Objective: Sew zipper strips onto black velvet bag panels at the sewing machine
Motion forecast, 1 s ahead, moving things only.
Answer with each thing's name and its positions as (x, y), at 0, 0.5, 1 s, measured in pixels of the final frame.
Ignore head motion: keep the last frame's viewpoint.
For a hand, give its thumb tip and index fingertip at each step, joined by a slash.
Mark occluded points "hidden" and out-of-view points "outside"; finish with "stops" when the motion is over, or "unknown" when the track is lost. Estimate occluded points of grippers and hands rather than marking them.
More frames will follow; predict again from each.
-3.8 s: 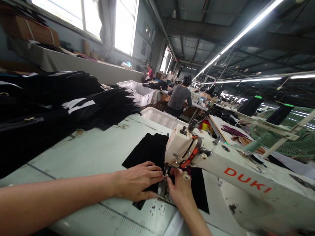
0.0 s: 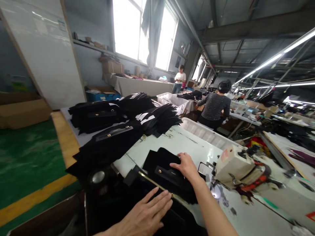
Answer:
black velvet panels joined by a gold zipper: (160, 190) (154, 206) (146, 229)
right hand: (173, 161)/(175, 157) (192, 197)/(186, 194) (182, 234)/(182, 234)

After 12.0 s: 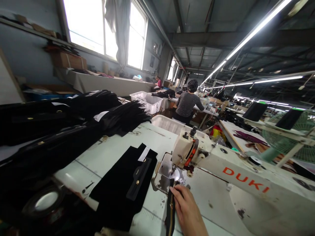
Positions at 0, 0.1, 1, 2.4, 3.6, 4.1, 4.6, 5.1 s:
black velvet panel with leather trim and white label: (125, 187) (125, 187) (147, 182) (151, 181) (146, 190) (149, 189) (157, 188) (158, 190)
black zipper strip with gold teeth: (170, 211) (171, 207) (167, 204) (171, 201) (172, 207) (169, 211) (167, 216) (204, 190)
right hand: (180, 199)/(170, 187) (179, 199)/(170, 187) (173, 198)/(169, 185) (173, 192)/(170, 182) (176, 193)/(171, 179) outside/(160, 225) outside/(159, 226) (220, 187)/(210, 188)

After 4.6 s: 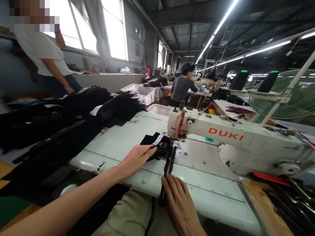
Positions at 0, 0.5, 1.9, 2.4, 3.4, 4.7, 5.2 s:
black velvet panel with leather trim and white label: (154, 147) (154, 146) (148, 159) (146, 157) (150, 147) (152, 150) (150, 151)
black zipper strip with gold teeth: (168, 172) (194, 148) (169, 173) (169, 169) (171, 160) (170, 164) (170, 162)
left hand: (158, 148)/(149, 158) (159, 146)/(152, 157) (156, 193)/(169, 180) (158, 200)/(172, 179) (162, 172)/(174, 162) (166, 186)/(173, 172) (162, 189)/(172, 166)
right hand: (175, 195)/(162, 178) (204, 142)/(199, 148) (172, 199)/(163, 190) (180, 173)/(168, 161) (178, 157)/(177, 154) (174, 141)/(177, 141) (180, 155)/(172, 150)

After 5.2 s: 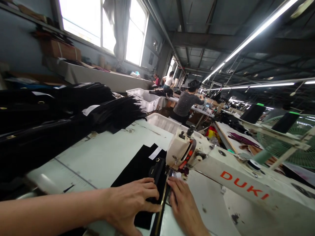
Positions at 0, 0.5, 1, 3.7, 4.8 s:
black velvet panel with leather trim and white label: (140, 180) (148, 166) (151, 157) (186, 210) (187, 225)
black zipper strip with gold teeth: (162, 205) (164, 188) (167, 178) (157, 204) (159, 215)
plain black velvet panel: hidden hidden hidden (110, 186) (122, 217)
left hand: outside/(164, 214) (152, 224)/(168, 193) (157, 207)/(168, 187) (124, 170)/(118, 176) (155, 200)/(165, 186)
right hand: (176, 193)/(167, 182) (178, 198)/(166, 188) (176, 197)/(166, 188) (163, 227)/(158, 211) (170, 209)/(162, 193)

